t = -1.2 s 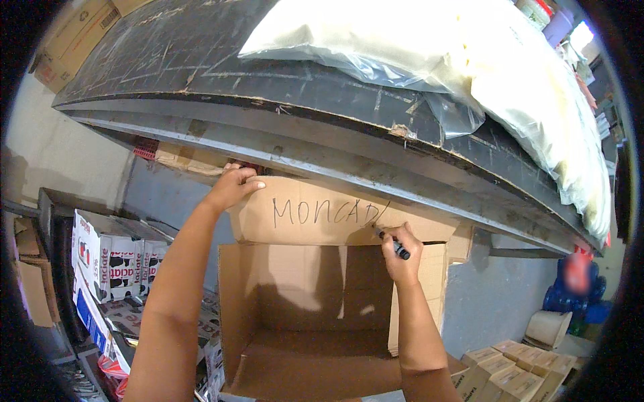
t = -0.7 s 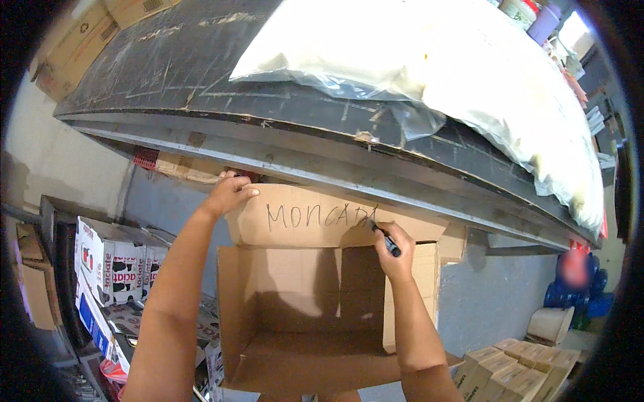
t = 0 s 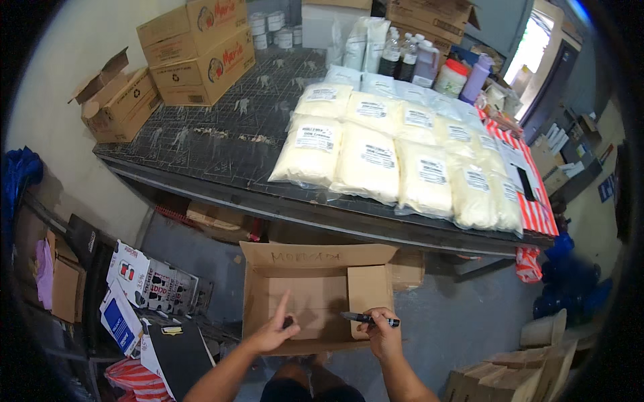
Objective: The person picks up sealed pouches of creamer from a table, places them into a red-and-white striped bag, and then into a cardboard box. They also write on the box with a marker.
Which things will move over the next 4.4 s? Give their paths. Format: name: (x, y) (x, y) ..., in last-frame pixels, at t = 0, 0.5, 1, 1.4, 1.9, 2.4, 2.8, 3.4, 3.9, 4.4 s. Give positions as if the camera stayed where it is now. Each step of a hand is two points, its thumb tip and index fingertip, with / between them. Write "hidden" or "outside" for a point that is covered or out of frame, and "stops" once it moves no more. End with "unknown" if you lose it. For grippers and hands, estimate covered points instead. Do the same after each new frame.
black marker: (370, 320) outside outside (538, 382) (556, 297) (551, 227) (535, 151) hidden hidden hidden
left hand: (303, 327)/(285, 287) outside/(386, 349) outside/(495, 383) (544, 371)/(545, 366) (578, 315)/(578, 315) (546, 223)/(544, 213) (492, 243)/(484, 241) (470, 317)/(466, 321) (424, 319)/(411, 323) (390, 317)/(361, 314)
right hand: (375, 312)/(370, 315) (430, 395)/(422, 397) outside unknown

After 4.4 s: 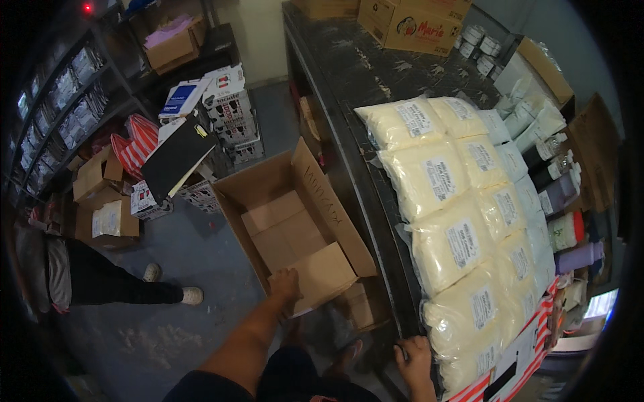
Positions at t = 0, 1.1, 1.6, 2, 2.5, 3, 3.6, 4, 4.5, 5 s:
open cardboard box with handwritten flap: (292, 229) (280, 219) (278, 221) (277, 218) (273, 215) (263, 209) (251, 219) (261, 223) (274, 224) (281, 225)
plastic jar with red lid: (565, 230) (565, 230) (565, 230) (565, 230) (565, 230) (563, 231) (561, 233) (563, 237) (575, 225) (431, 255)
left hand: (301, 299)/(294, 270) (279, 298)/(286, 292) (284, 306)/(289, 296) (292, 310)/(293, 292) (310, 303)/(302, 278) (321, 285)/(306, 260) (304, 302)/(287, 278) (297, 323)/(281, 302) (311, 322)/(297, 301) (303, 320)/(299, 307)
right hand: (396, 349)/(399, 344) (398, 337)/(403, 333) (396, 334)/(402, 329) (389, 346)/(392, 332) (544, 270)/(552, 261) (569, 233)/(582, 219) (568, 226)/(582, 218) (563, 246)/(584, 228) (582, 223)/(594, 192) (498, 296)/(465, 166)

